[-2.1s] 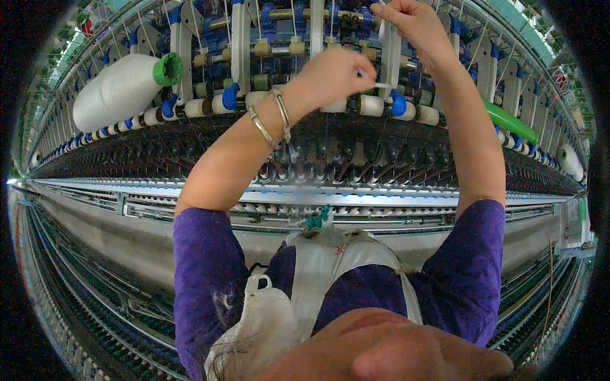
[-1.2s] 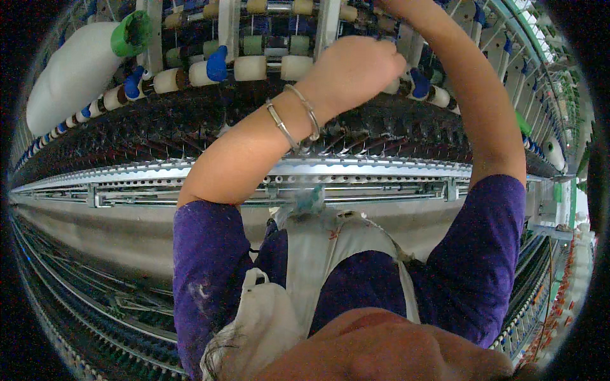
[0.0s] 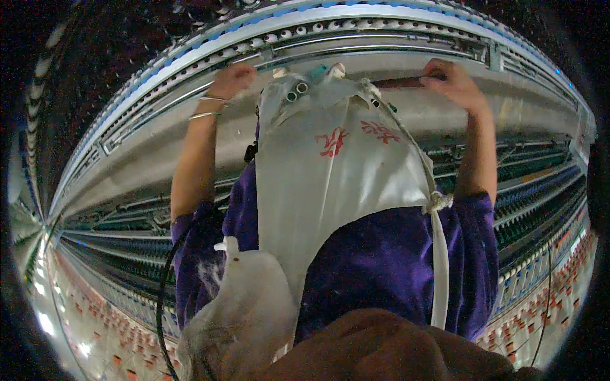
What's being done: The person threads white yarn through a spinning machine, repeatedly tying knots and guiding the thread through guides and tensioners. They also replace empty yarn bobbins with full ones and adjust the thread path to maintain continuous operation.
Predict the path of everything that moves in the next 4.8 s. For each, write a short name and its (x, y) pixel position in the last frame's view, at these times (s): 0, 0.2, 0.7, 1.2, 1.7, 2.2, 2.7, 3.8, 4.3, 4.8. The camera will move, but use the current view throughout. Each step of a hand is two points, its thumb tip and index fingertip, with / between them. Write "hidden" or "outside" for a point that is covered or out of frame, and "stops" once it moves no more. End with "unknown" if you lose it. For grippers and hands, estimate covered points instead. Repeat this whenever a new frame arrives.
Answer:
maroon spindle tube wound with white yarn: hidden hidden hidden (366, 98) (360, 26) (306, 48) (319, 32) (387, 156) (390, 151) (396, 151)
empty maroon spindle tube: (402, 83) (399, 96) hidden hidden hidden hidden hidden hidden hidden hidden
left hand: (257, 75)/(254, 69) (243, 24)/(251, 29) (342, 102)/(354, 87) (341, 104)/(337, 100) (307, 3)/outside (288, 2)/(300, 16) (336, 52)/(329, 25) (247, 70)/(246, 75) (270, 7)/(275, 9) (259, 23)/(263, 25)
right hand: (423, 82)/(427, 79) (422, 93)/(426, 88) (360, 104)/(359, 90) (378, 102)/(393, 97) (436, 56)/(416, 65) (312, 87)/(328, 71) unknown

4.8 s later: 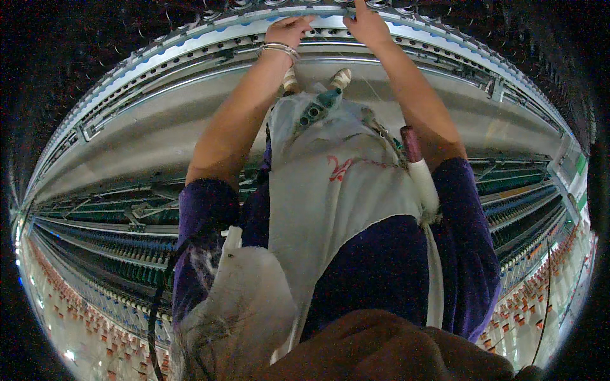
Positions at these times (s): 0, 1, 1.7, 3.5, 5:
maroon spindle tube wound with white yarn: (420, 174) (416, 173) (442, 188) hidden (523, 231)
left hand: (313, 17)/(312, 21) (295, 6)/(281, 20) (340, 0)/outside outside (545, 102)/(541, 93)
right hand: (341, 11)/outside (355, 10)/(353, 5) (389, 62)/(375, 54) unknown

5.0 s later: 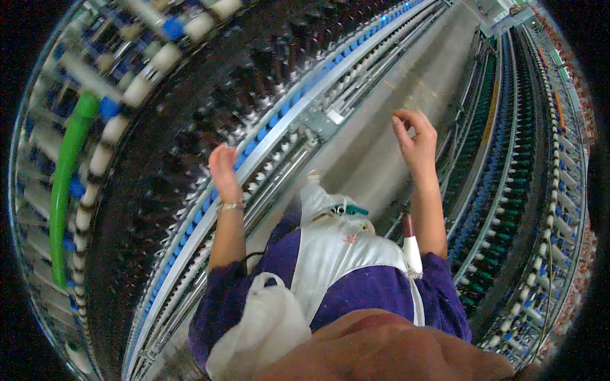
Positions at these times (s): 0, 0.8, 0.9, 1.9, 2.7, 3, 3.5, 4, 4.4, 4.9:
maroon spindle tube wound with white yarn: (411, 248) (488, 102) (482, 93) (463, 37) (465, 46) (444, 40) hidden hidden hidden hidden
left hand: (224, 150)/(225, 145) (245, 21)/(238, 18) (247, 15)/(239, 15) (322, 140)/(304, 143) outside outside outside unknown
right hand: (395, 119)/(397, 113) (437, 52)/(435, 52) (431, 49)/(428, 48) (405, 17)/(401, 16) (459, 25)/(456, 23) (450, 44)/(442, 39) (431, 50)/(424, 51) (424, 22)/(420, 20) (430, 16)/(426, 14) (426, 7)/(423, 4)

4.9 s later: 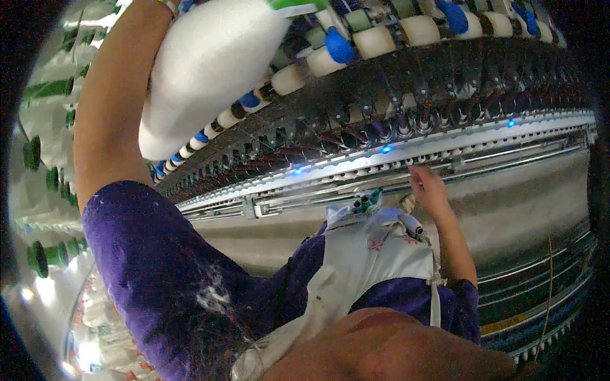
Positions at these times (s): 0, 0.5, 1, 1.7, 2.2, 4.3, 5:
full white roving bobbin with green core: (210, 69) (210, 69) (215, 79) (326, 95) (148, 118) hidden (38, 253)
empty green bobbin tube: hidden hidden hidden hidden (113, 140) (135, 134) (135, 134)
left hand: outside (92, 131)/(94, 117) (82, 124)/(87, 116) (63, 92)/(70, 81) (113, 185)/(108, 176) unknown
right hand: (414, 180)/(413, 170) (386, 87)/(375, 67) (334, 52)/outside (305, 212)/(323, 185) (185, 198)/(198, 169) unknown

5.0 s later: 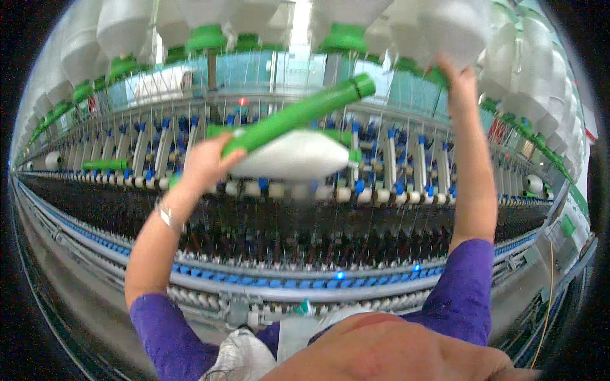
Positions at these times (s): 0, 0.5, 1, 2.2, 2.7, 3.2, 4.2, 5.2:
full white roving bobbin with green core: (456, 27) hidden hidden (424, 39) (422, 47) (410, 50) hidden hidden
empty green bobbin tube: (281, 122) (289, 121) (286, 117) (328, 120) stops
left hand: (243, 152)/(234, 136) (264, 123)/(261, 106) (276, 110)/(272, 101) (422, 14)/(430, 21) (474, 54)/(445, 44) (464, 63)/(435, 57) (402, 92)/(399, 88) (402, 176)/(394, 178)

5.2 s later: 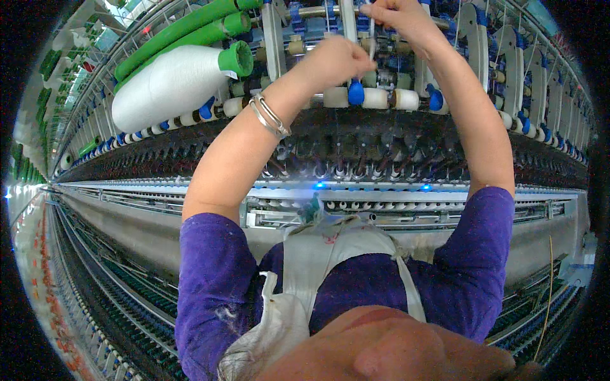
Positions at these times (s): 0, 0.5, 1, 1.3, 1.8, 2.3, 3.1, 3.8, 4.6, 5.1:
white roving strand: (372, 40) (361, 111) (305, 54) hidden hidden hidden hidden hidden hidden hidden
white roving strand: hidden hidden hidden hidden hidden hidden outside outside (338, 36) (284, 65)
left hand: (379, 64)/(367, 64) (350, 96)/(352, 97) (289, 53)/(297, 42) unknown
right hand: (363, 12)/(377, 25) (364, 5)/(377, 11) (360, 12)/(369, 9) outside unknown

